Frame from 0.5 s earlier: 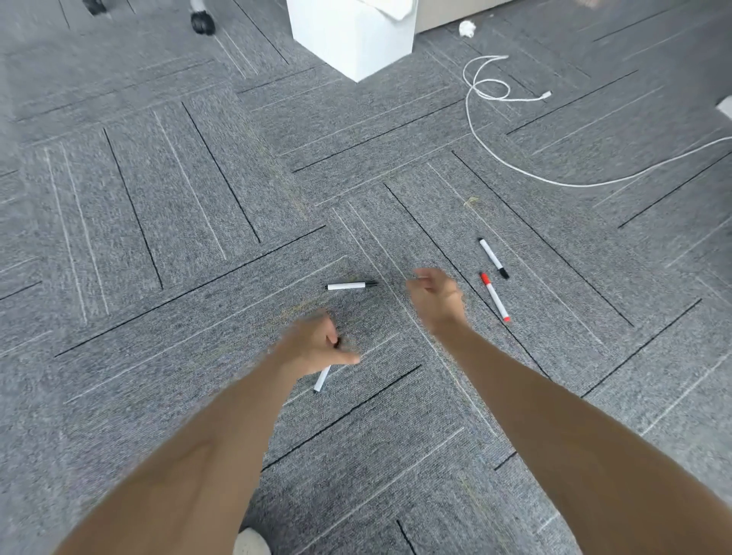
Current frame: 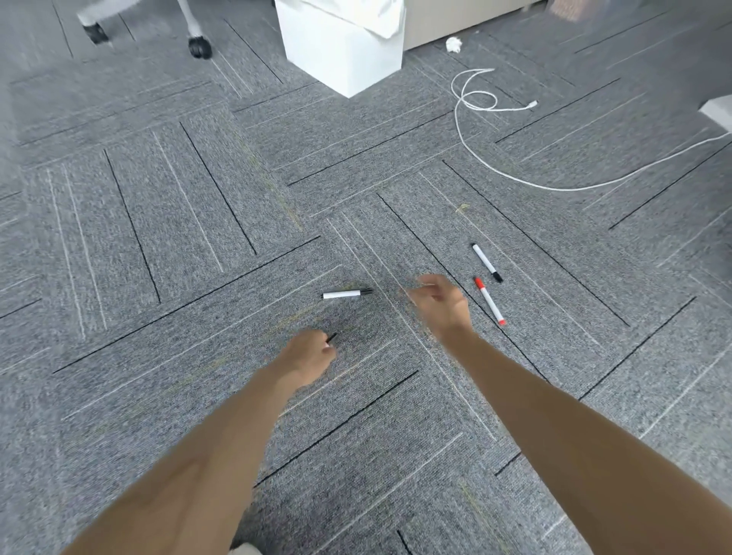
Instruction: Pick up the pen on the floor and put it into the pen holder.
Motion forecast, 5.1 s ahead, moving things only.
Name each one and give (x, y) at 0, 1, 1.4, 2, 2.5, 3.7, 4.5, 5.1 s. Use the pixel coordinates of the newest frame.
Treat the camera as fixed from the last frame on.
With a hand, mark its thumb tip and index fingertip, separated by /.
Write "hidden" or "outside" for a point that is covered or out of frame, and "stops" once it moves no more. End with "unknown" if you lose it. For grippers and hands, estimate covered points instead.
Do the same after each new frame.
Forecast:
white marker with black cap: (347, 294) (363, 284) (394, 259) (387, 246) (391, 104) hidden hidden hidden
white marker with red cap: (489, 301) (470, 287) (487, 252) (458, 234) (511, 105) hidden hidden hidden
white marker with black cap: (486, 262) (486, 262) (483, 256) (451, 238) hidden hidden hidden hidden
left hand: (332, 347)/(328, 353) (363, 291)/(360, 286) (399, 264)/(393, 252) (402, 249)/(401, 257) (413, 99)/(422, 134) unknown
right hand: (414, 293)/(420, 278) (481, 302)/(472, 278) (488, 264)/(483, 243) (455, 239)/(447, 244) (486, 126)/(480, 157) unknown

